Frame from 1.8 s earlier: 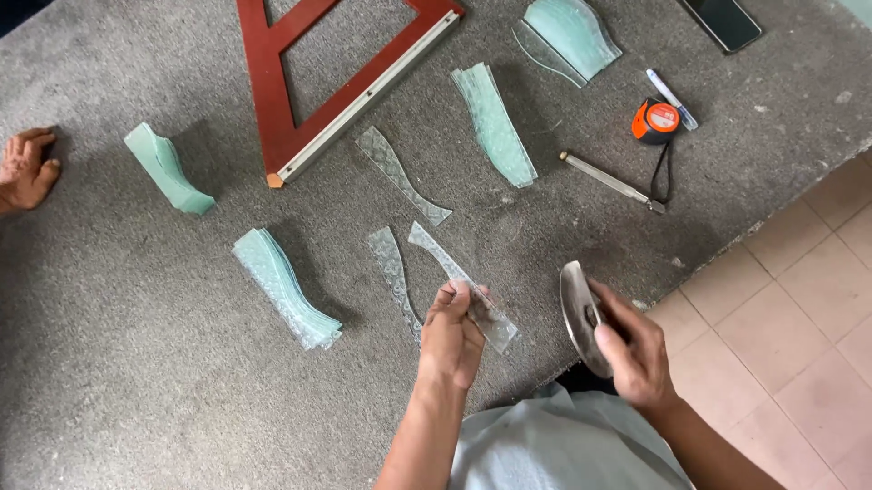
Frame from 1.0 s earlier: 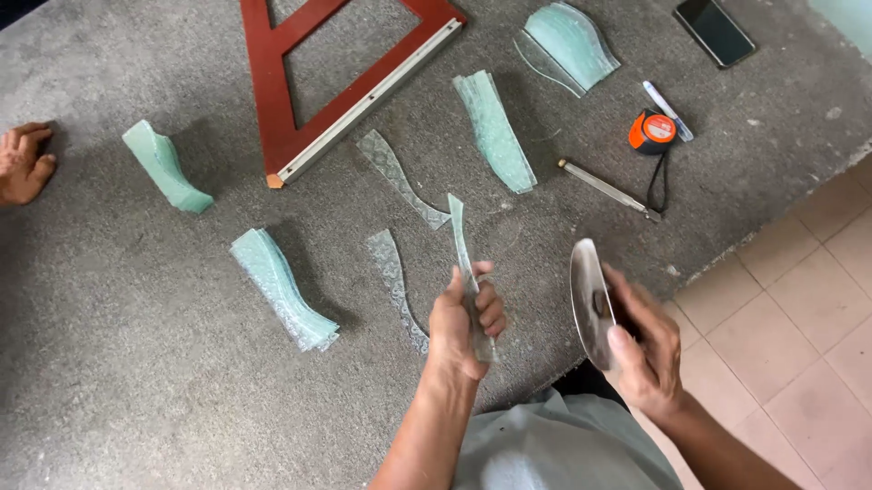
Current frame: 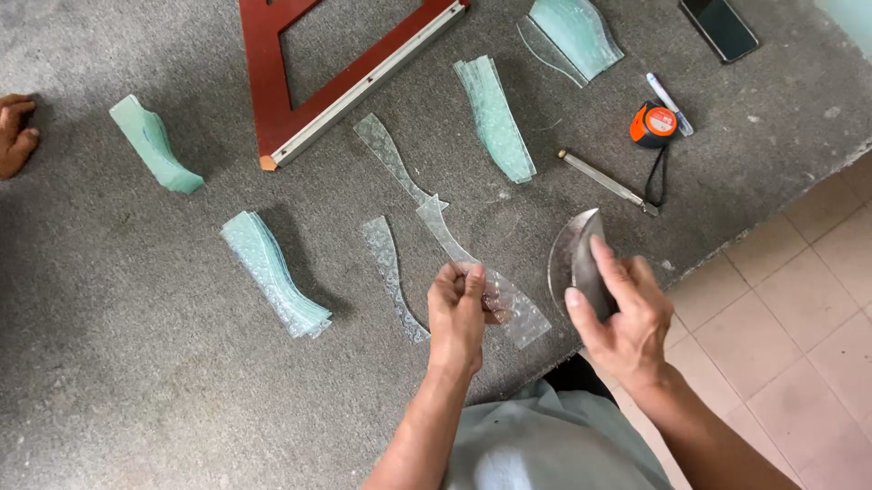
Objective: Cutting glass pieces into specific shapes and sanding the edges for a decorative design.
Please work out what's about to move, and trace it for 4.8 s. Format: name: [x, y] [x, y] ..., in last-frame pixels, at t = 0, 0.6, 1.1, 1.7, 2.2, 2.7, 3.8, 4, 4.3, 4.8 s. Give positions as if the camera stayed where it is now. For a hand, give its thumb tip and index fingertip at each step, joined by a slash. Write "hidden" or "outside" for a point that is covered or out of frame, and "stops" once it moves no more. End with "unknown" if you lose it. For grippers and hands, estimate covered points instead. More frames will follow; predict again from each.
half-round sanding disc: [575, 265] [526, 293] [553, 224] [562, 259] [547, 268] [545, 262] [542, 259] [491, 258] [502, 235] [485, 282]
curved patterned glass piece: [478, 274] [501, 314] [504, 310] [449, 288] [391, 185] [396, 161] [403, 163] stops
curved patterned glass piece: [391, 278] [391, 278] [391, 278] [391, 278] [391, 278] [391, 278] [440, 275] [485, 304] [482, 307] [489, 351]
left hand: [477, 266]/[482, 275] [489, 296]/[502, 288] [491, 312]/[498, 297] [437, 287]/[454, 265] [381, 183]/[391, 195] [384, 151]/[380, 174] [440, 266]/[429, 261] [470, 283]/[464, 268] [481, 301]/[470, 287] [480, 313]/[478, 297]
right hand: [575, 300]/[595, 245] [542, 322]/[528, 263] [559, 251]/[567, 207] [566, 268]/[576, 233] [542, 288]/[557, 244] [542, 285]/[557, 240] [544, 274]/[551, 229] [497, 282]/[506, 229] [495, 265]/[510, 223] [491, 281]/[499, 235]

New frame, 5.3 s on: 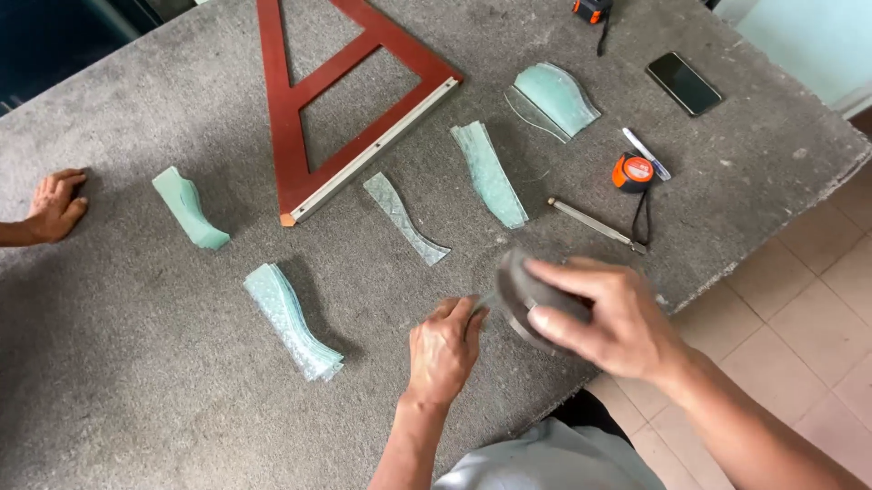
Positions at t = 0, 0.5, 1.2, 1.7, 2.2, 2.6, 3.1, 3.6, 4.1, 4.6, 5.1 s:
half-round sanding disc: [531, 297] [529, 296] [535, 328] [492, 349] [478, 353] [469, 371] [445, 352] [484, 349] [489, 344] [543, 302] [517, 362]
curved patterned glass piece: [484, 305] [478, 309] [470, 314] [469, 349] [505, 306] [504, 316] [461, 329] [458, 358] [457, 350] [470, 343] [500, 323]
left hand: [481, 313]/[475, 306] [487, 333]/[489, 331] [441, 320]/[448, 323] [463, 369]/[456, 366] [456, 369]/[449, 383] [445, 385]/[438, 382] [402, 383]/[424, 379] [432, 382]/[438, 385] [421, 377]/[433, 378] [431, 372]/[440, 364] [468, 369]/[478, 344]
right hand: [538, 318]/[533, 263] [526, 342]/[525, 294] [549, 325]/[541, 293] [489, 350]/[484, 315] [484, 353]/[482, 326] [487, 367]/[475, 341] [471, 374]/[466, 352] [496, 359]/[494, 326] [507, 359]/[501, 320] [545, 308]/[547, 281] [521, 387]/[509, 339]

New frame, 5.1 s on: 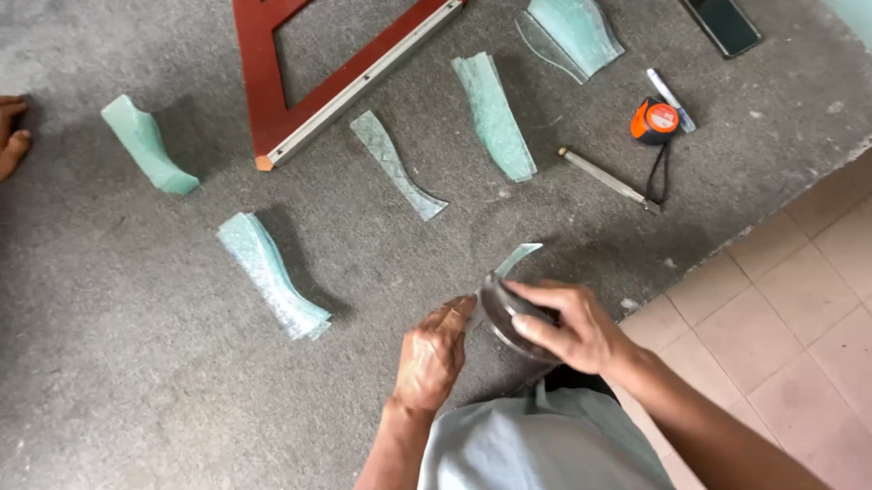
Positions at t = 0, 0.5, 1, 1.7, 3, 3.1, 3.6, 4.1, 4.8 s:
half-round sanding disc: [511, 317] [512, 309] [530, 280] [576, 270] [514, 291] [525, 270] [508, 293] [504, 283] [527, 301]
curved patterned glass piece: [493, 276] [485, 318] [488, 305] [473, 288] [473, 295] [476, 297] [470, 300] [464, 293] [422, 258]
left hand: [457, 323]/[468, 298] [458, 341]/[470, 310] [451, 345]/[465, 313] [445, 323]/[441, 318] [432, 322]/[446, 312] [431, 321]/[446, 312] [428, 312]/[435, 289] [419, 307]/[433, 287] [397, 293]/[408, 287]
right hand: [514, 343]/[502, 294] [509, 333]/[499, 286] [521, 300]/[525, 261] [578, 267]/[589, 238] [519, 310]/[511, 264] [523, 298]/[518, 253] [509, 307]/[506, 263] [510, 291]/[515, 254] [533, 303]/[535, 266]

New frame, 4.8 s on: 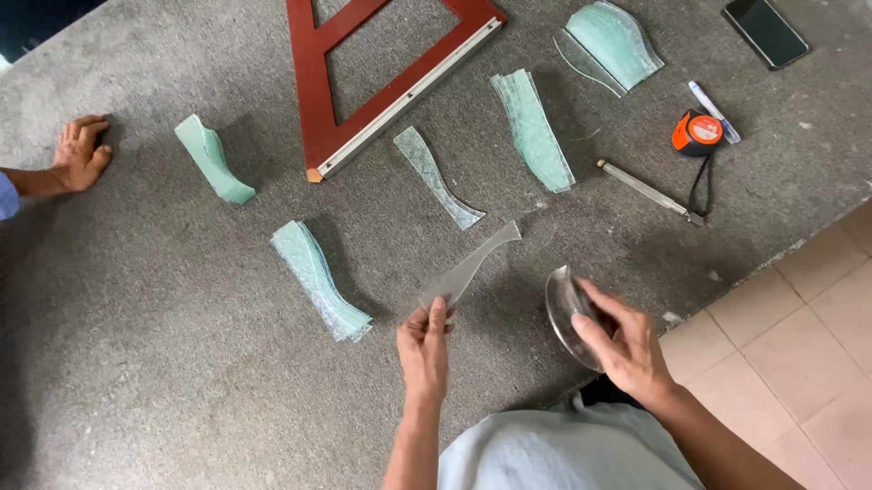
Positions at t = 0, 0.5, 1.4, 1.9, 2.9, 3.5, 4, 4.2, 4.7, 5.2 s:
half-round sanding disc: [572, 316] [533, 284] [511, 316] [632, 302] [632, 256] [602, 312] [645, 275] [593, 304] [573, 232] [608, 248]
curved patterned glass piece: [466, 269] [500, 303] [531, 282] [517, 312] [507, 276] [514, 277] [506, 299] [502, 295] [507, 315] [504, 299]
left hand: [442, 303]/[451, 298] [484, 327]/[483, 333] [509, 335]/[504, 336] [499, 365]/[499, 349] [526, 275]/[533, 285] [517, 272]/[529, 279] [525, 313]/[529, 313] [513, 301]/[523, 314] [516, 314]/[521, 333] [501, 315]/[511, 327]
right hand: [579, 319]/[580, 281] [520, 302]/[530, 263] [528, 324]/[525, 275] [642, 291]/[648, 267] [622, 278]/[650, 232] [621, 343]/[635, 271] [666, 281]/[669, 233] [609, 323]/[616, 266] [571, 235]/[591, 202] [621, 241]/[629, 213]

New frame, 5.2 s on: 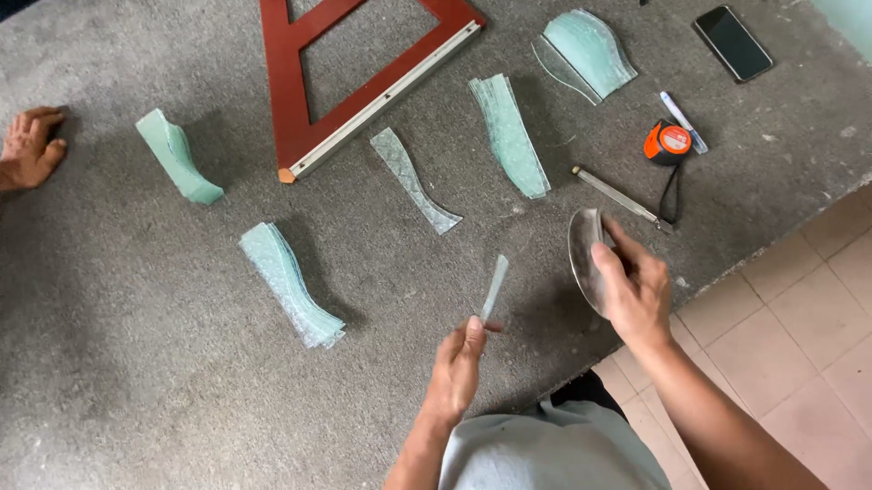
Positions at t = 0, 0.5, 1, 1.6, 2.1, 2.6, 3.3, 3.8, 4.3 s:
half-round sanding disc: [589, 259] [526, 272] [586, 242] [608, 244] [608, 258] [598, 258] [578, 248] [576, 268] [531, 269]
curved patterned glass piece: [486, 310] [505, 326] [409, 231] [432, 188] [437, 201] [423, 178] stops
curved patterned glass piece: hidden hidden hidden hidden hidden [326, 277] [285, 293] [450, 313] [521, 321]
left hand: [484, 327]/[494, 338] [499, 336]/[491, 341] [426, 246]/[432, 235] [416, 198]/[442, 197] [418, 205]/[443, 206] [357, 198]/[349, 180] [284, 292]/[275, 305] [442, 299]/[447, 302] [516, 305]/[515, 316]
right hand: [601, 253]/[609, 224] [525, 277]/[546, 241] [577, 256]/[603, 223] [607, 258]/[630, 224] [608, 273]/[629, 238] [584, 278]/[613, 239] [562, 258]/[594, 231] [576, 271]/[585, 240] [533, 285]/[541, 241]

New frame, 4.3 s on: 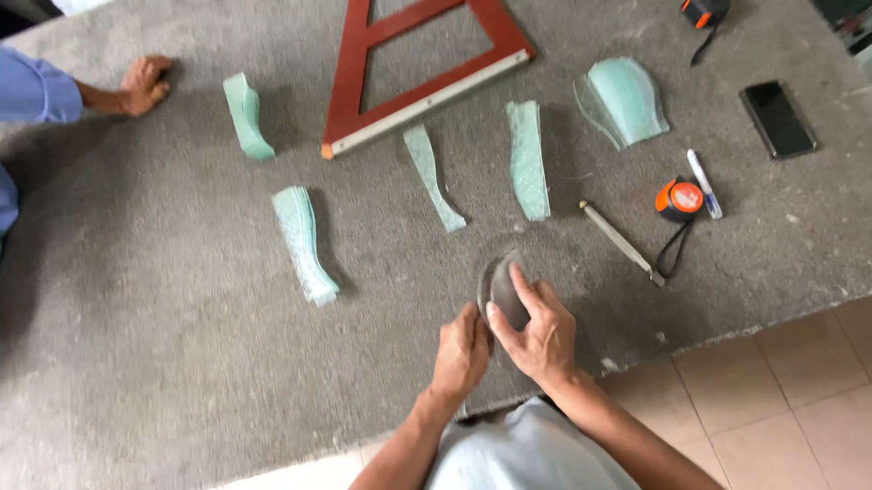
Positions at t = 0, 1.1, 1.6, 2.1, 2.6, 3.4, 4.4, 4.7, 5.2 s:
half-round sanding disc: [503, 289] [522, 295] [558, 308] [558, 311] [585, 309] [469, 308] [489, 331] [518, 316] [523, 315]
curved patterned glass piece: [481, 333] [488, 323] [477, 303] [485, 313] [469, 293] [509, 287] [515, 296] [485, 302] [485, 309]
left hand: [485, 320]/[482, 330] [487, 321]/[484, 330] [479, 310]/[479, 303] [476, 318]/[480, 319] [459, 298]/[458, 300] [462, 326]/[463, 317] [449, 313]/[452, 317] [452, 312]/[452, 317] [454, 318]/[463, 308]
right hand: [498, 303]/[521, 267] [510, 306]/[546, 276] [568, 303]/[568, 269] [550, 306]/[563, 285] [592, 307]/[603, 283] [469, 311]/[492, 285] [494, 333]/[513, 297] [515, 319]/[530, 291] [528, 309]/[546, 280]

